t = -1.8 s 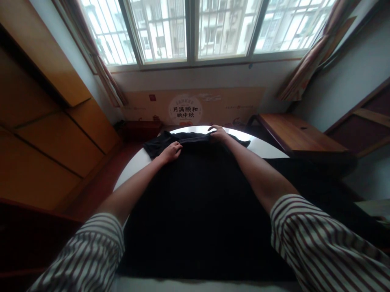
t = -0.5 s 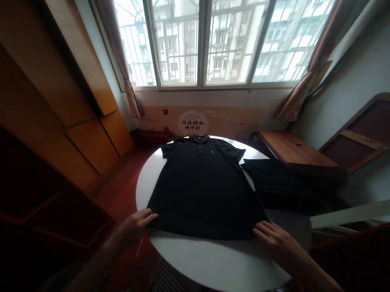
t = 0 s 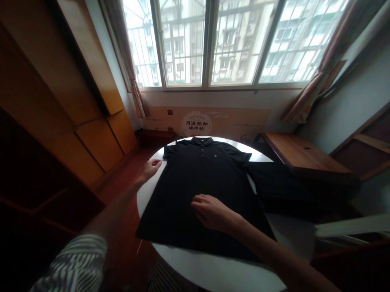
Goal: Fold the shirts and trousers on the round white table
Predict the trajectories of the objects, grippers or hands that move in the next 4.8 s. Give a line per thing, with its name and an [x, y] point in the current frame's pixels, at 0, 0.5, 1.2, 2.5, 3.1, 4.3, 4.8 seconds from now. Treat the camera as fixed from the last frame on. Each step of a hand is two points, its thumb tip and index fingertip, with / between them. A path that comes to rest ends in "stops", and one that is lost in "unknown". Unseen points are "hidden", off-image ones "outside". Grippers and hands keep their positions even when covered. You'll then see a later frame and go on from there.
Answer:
right hand: [198, 213]/[194, 213] [173, 215]/[167, 201] [172, 214]/[167, 201] [241, 150]/[243, 147] [224, 153]/[229, 151] [227, 208]/[225, 201] [195, 254]/[195, 241]

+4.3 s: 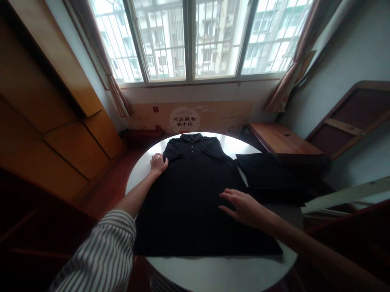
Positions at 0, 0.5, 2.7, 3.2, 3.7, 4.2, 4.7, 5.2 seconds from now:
black polo shirt: [196, 180] [196, 181] [213, 180] [213, 187] [218, 184] [220, 182] [220, 190] [219, 196]
left hand: [166, 159]/[163, 156] [157, 179]/[152, 183] [203, 128]/[202, 127] [221, 132]/[220, 132] [212, 147]/[213, 145] [206, 224]/[192, 231] [203, 249]/[188, 256] [189, 174]/[191, 177]
right hand: [221, 205]/[218, 198] [193, 259]/[192, 245] [242, 230]/[235, 227] unknown

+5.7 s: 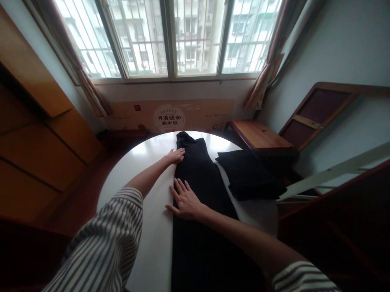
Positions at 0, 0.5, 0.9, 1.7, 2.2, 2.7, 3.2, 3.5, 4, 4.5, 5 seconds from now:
black polo shirt: [201, 187] [199, 187] [197, 191] [188, 189] [184, 193] [182, 191] [182, 191] [182, 191] [184, 191] [185, 185] [187, 185]
left hand: [184, 157]/[187, 153] [181, 150]/[176, 145] [176, 152]/[173, 154] [192, 265]/[187, 242] [161, 283]/[161, 278] [213, 244]/[227, 239] [219, 257]/[227, 253] [220, 257]/[224, 254] [227, 270]/[234, 266] [230, 281]/[237, 275] [231, 287]/[237, 281]
right hand: [165, 208]/[170, 186] [175, 267]/[170, 224] [214, 198]/[218, 186] [221, 234]/[222, 209] [216, 219]/[218, 216] [194, 165]/[196, 166] [197, 164]/[196, 163] [197, 165]/[196, 162] [195, 165]/[192, 163] [178, 157]/[183, 151] [189, 142]/[192, 139]

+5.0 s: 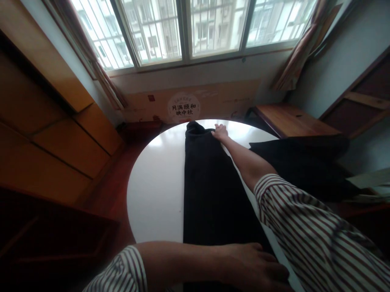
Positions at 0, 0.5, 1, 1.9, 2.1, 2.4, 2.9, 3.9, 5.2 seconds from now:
black polo shirt: [213, 178] [212, 176] [212, 179] [212, 188] [212, 188] [213, 188] [213, 186] [213, 183] [207, 196]
left hand: outside outside outside outside/[275, 235] outside/[292, 262] outside/[308, 289] [205, 172]/[203, 166] [190, 172]/[188, 164] [185, 205]/[188, 197]
right hand: [211, 132]/[214, 128] [200, 137]/[202, 134] [193, 145]/[193, 141] [216, 172]/[216, 161] [214, 168]/[215, 156] [211, 158]/[213, 150] [227, 168]/[234, 169] [229, 167]/[231, 170] [232, 204]/[230, 192]

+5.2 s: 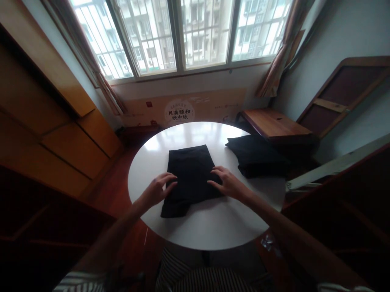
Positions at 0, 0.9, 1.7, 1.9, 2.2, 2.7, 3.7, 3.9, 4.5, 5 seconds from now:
black polo shirt: [191, 177] [190, 176] [191, 178] [191, 179] [191, 178] [190, 172] [199, 180] stops
left hand: [174, 183]/[177, 178] [159, 192]/[169, 190] [180, 155]/[178, 150] [174, 156]/[173, 150] [177, 154]/[173, 152] [175, 144]/[172, 140] [178, 179]/[183, 179] [189, 160]/[192, 155] [183, 152]/[184, 147] [183, 154]/[186, 150]
right hand: [210, 182]/[209, 174] [217, 192]/[207, 193] [192, 152]/[192, 148] [198, 148]/[197, 146] [195, 150]/[200, 148] [199, 146]/[200, 142] [223, 184]/[210, 181] [191, 182]/[187, 172] [188, 196]/[183, 191] [170, 247]/[162, 221]

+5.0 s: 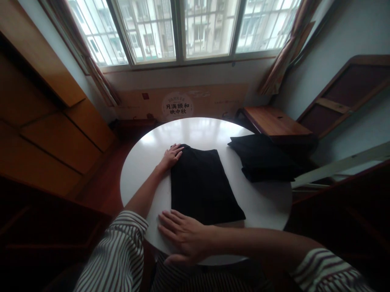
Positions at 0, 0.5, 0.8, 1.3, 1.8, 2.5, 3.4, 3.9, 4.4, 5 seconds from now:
black polo shirt: [200, 182] [200, 179] [199, 179] [200, 180] [200, 180] [202, 184] [202, 180] [210, 186] [201, 176] [200, 173]
left hand: [182, 153]/[185, 149] [228, 204]/[229, 199] [228, 209]/[230, 206] [234, 228]/[245, 226] [235, 229]/[247, 239] [214, 174]/[218, 170] [186, 169]/[182, 172] [180, 193]/[179, 165] [182, 168]/[176, 160] [181, 163]/[174, 159]
right hand: [167, 262]/[158, 230] [212, 153]/[214, 152] [213, 155]/[211, 155] [214, 152]/[217, 151] [216, 151]/[215, 153] [209, 156]/[217, 149] [214, 171]/[215, 169] [235, 168]/[231, 166] [212, 163]/[215, 158] [213, 154]/[216, 146]

